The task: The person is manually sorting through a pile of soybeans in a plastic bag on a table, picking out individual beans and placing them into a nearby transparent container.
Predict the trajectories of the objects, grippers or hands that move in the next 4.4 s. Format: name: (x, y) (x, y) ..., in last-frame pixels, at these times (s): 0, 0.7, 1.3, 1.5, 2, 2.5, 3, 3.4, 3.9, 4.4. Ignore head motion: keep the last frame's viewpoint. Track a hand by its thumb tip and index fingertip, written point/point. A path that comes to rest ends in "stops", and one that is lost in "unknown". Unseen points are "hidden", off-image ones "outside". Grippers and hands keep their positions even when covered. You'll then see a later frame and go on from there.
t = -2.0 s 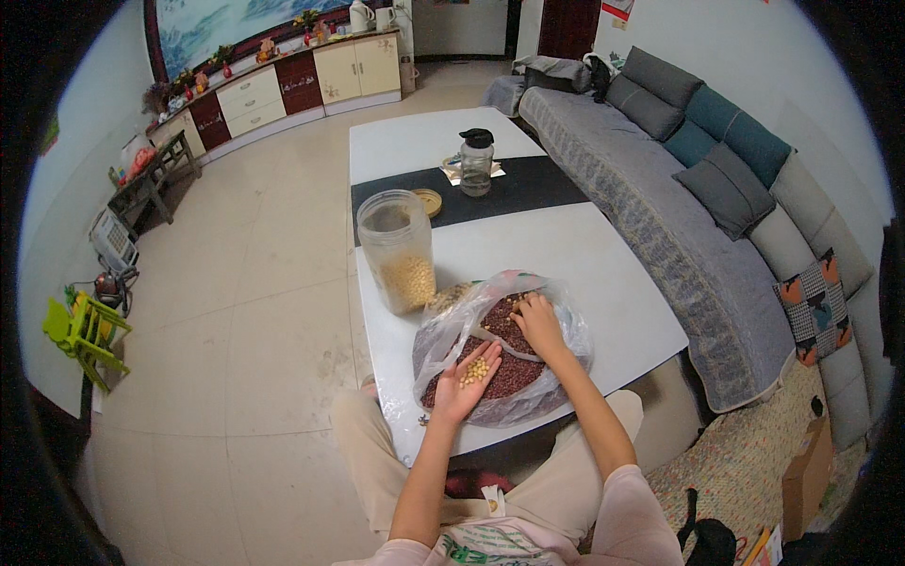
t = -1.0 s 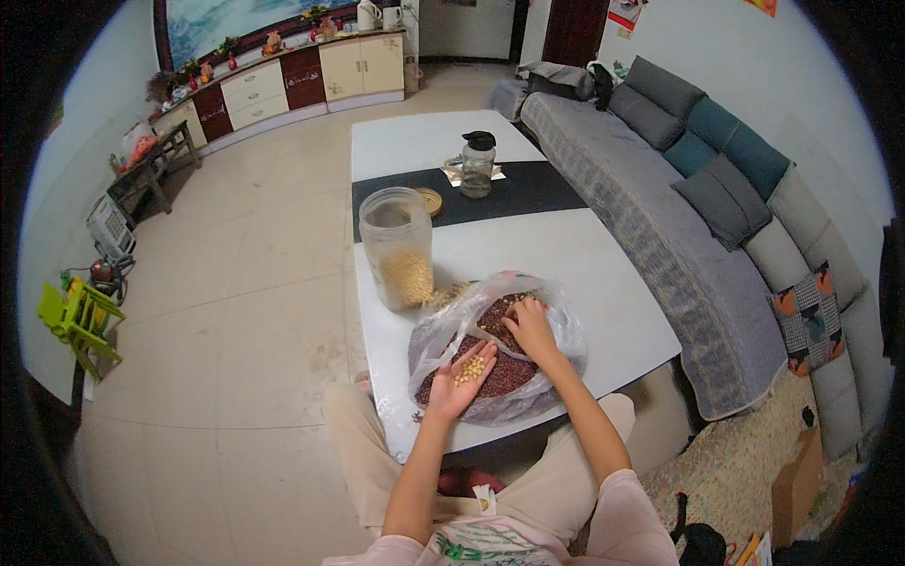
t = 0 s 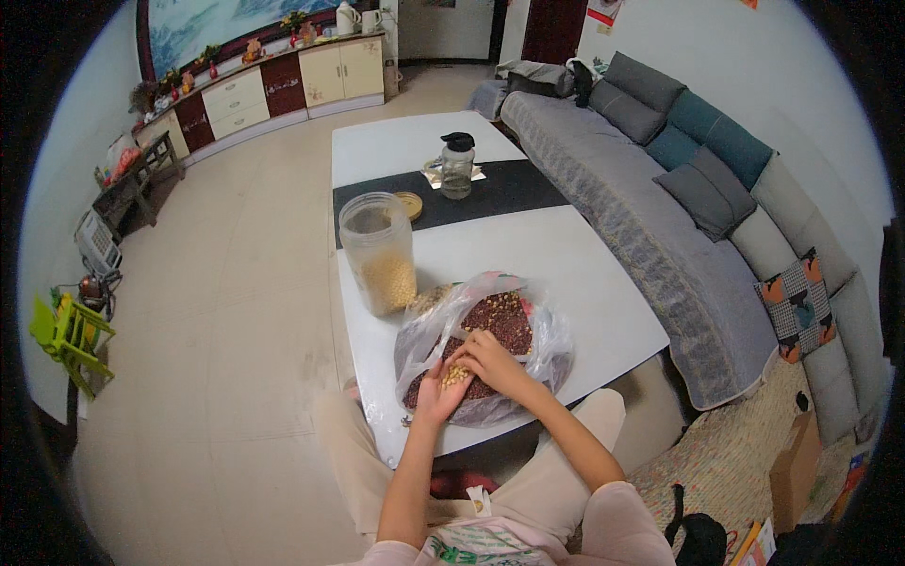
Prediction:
right hand: (464, 359)/(464, 352) (502, 309)/(508, 303) (467, 365)/(470, 353) (473, 355)/(477, 344) (498, 314)/(501, 309) (503, 312)/(502, 306) (496, 316)/(503, 305) (499, 320)/(504, 313) (489, 320)/(496, 313) (481, 346)/(485, 340)

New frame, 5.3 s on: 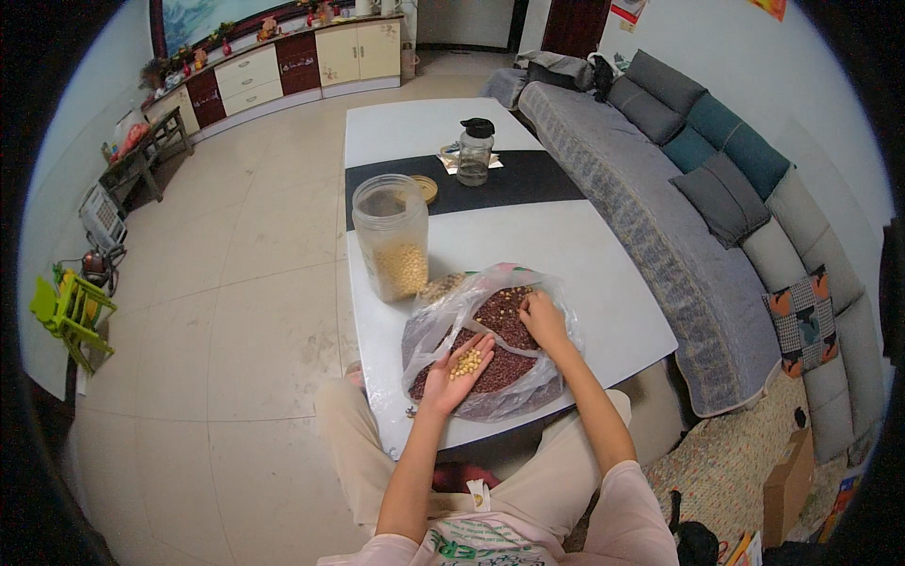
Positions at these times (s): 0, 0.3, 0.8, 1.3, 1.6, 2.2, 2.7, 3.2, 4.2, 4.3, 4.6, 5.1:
handful of yellow soybeans: (467, 362) (466, 362) (467, 364) (468, 363) (469, 362) (469, 363) (469, 363) (469, 363) (466, 364) (467, 362) (451, 301) (383, 220)
left hand: (446, 345)/(480, 336) (446, 348)/(480, 336) (446, 348)/(480, 337) (447, 344)/(481, 336) (451, 347)/(480, 336) (450, 346)/(482, 336) (452, 344)/(482, 336) (450, 345)/(482, 336) (455, 348)/(472, 334) (456, 347)/(472, 333) (439, 284)/(458, 265) (370, 210)/(389, 190)
right hand: (520, 314)/(527, 306) (520, 314)/(525, 304) (517, 312)/(527, 306) (519, 313)/(529, 307) (488, 348)/(495, 338) (513, 309)/(519, 304) (512, 314)/(517, 306) (508, 312)/(515, 306) (511, 404)/(509, 399) (512, 407)/(509, 403) (495, 430)/(491, 425) (486, 439)/(480, 436)

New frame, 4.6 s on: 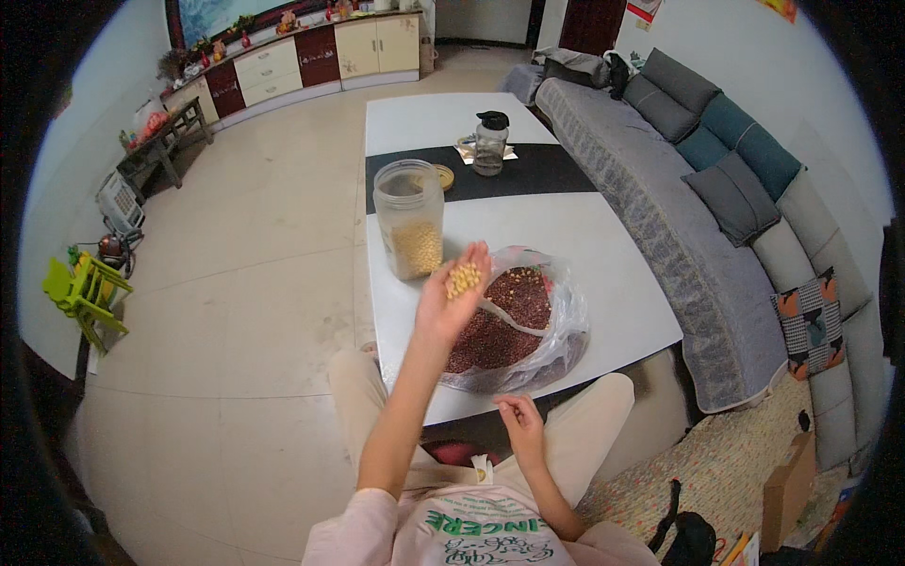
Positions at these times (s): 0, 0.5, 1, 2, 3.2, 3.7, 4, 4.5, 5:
handful of yellow soybeans: (462, 279) (401, 203) (402, 198) (409, 189) (402, 185) (399, 183) hidden hidden hidden
left hand: (452, 262)/(470, 245) (389, 194)/(407, 175) (389, 190)/(407, 175) (392, 184)/(403, 178) (377, 177)/(403, 181) (375, 171)/(399, 180) (372, 173)/(392, 180) (368, 240)/(357, 261) (478, 325)/(469, 340)
right hand: (501, 405)/(497, 401) (491, 415)/(486, 412) (451, 430)/(445, 427) (438, 431)/(433, 427) (436, 431)/(432, 427) (437, 432)/(433, 428) (438, 433)/(435, 429) (448, 426)/(443, 424) (518, 352)/(514, 348)

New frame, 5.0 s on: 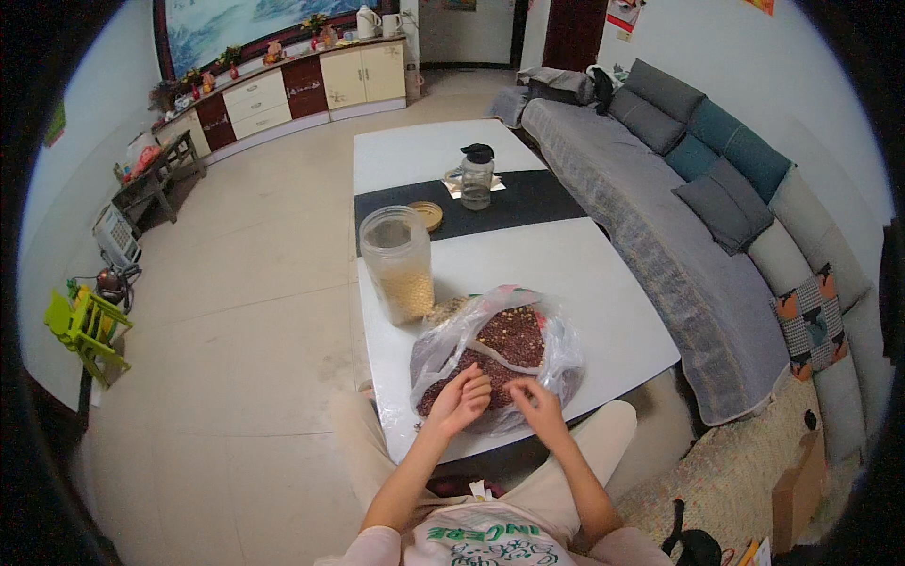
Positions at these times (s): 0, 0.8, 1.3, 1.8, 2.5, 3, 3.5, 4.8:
left hand: (473, 365)/(464, 381) (464, 361)/(492, 354) stops
right hand: (514, 391)/(509, 387) (523, 336)/(524, 330) (509, 330)/(507, 317) (508, 329)/(507, 316) (493, 381)/(497, 367) (487, 383)/(494, 375) (502, 382)/(504, 376) (509, 337)/(516, 332)

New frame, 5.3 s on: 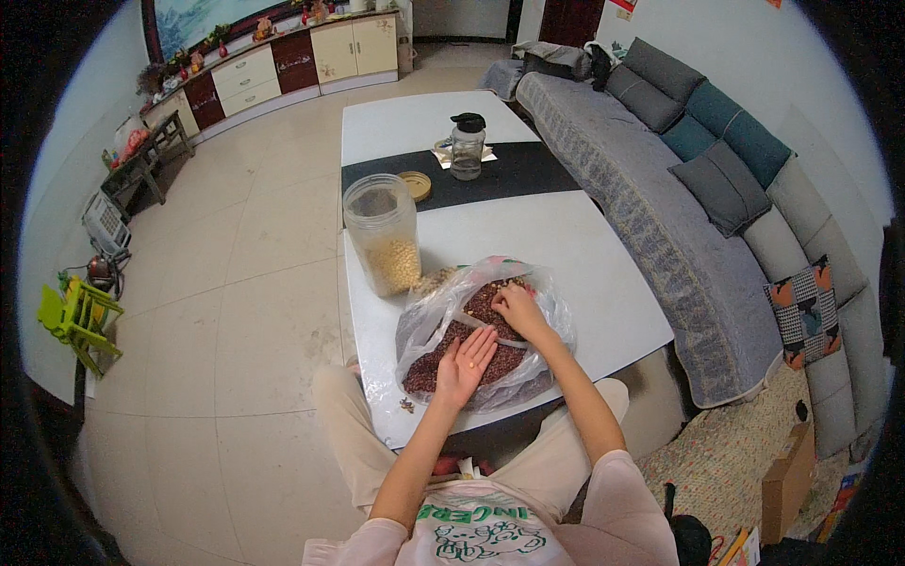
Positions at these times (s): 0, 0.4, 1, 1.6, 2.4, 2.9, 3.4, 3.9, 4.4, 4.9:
left hand: (459, 338)/(481, 327) (449, 341)/(477, 334) (453, 341)/(476, 330) (454, 344)/(463, 351) (450, 352)/(474, 343) stops
right hand: (493, 306)/(499, 302) (473, 349)/(476, 341) (478, 337)/(480, 327) (475, 348)/(469, 335) (484, 340)/(477, 333) (480, 328)/(482, 317) (475, 337)/(479, 329) (492, 325)/(495, 317) (488, 331)/(491, 319) (481, 342)/(485, 334)

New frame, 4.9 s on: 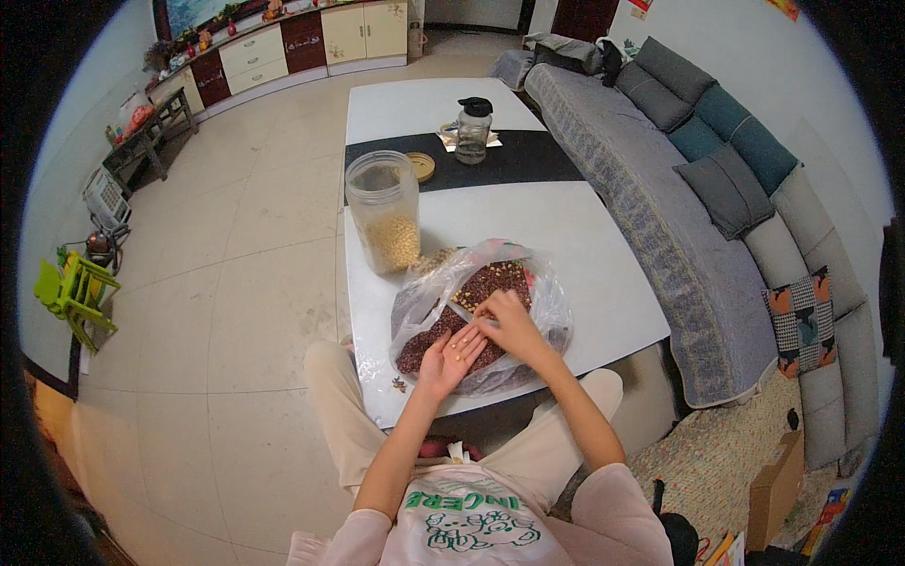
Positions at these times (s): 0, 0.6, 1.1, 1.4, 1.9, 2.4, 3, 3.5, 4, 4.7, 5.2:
right hand: (478, 324)/(483, 317) (487, 315)/(493, 305) (486, 314)/(491, 306) (488, 312)/(493, 304) (485, 317)/(489, 308) (472, 335)/(480, 328) (488, 307)/(494, 300) (488, 309)/(494, 300) (465, 347)/(474, 335) (479, 312)/(486, 306) (472, 327)/(477, 321)

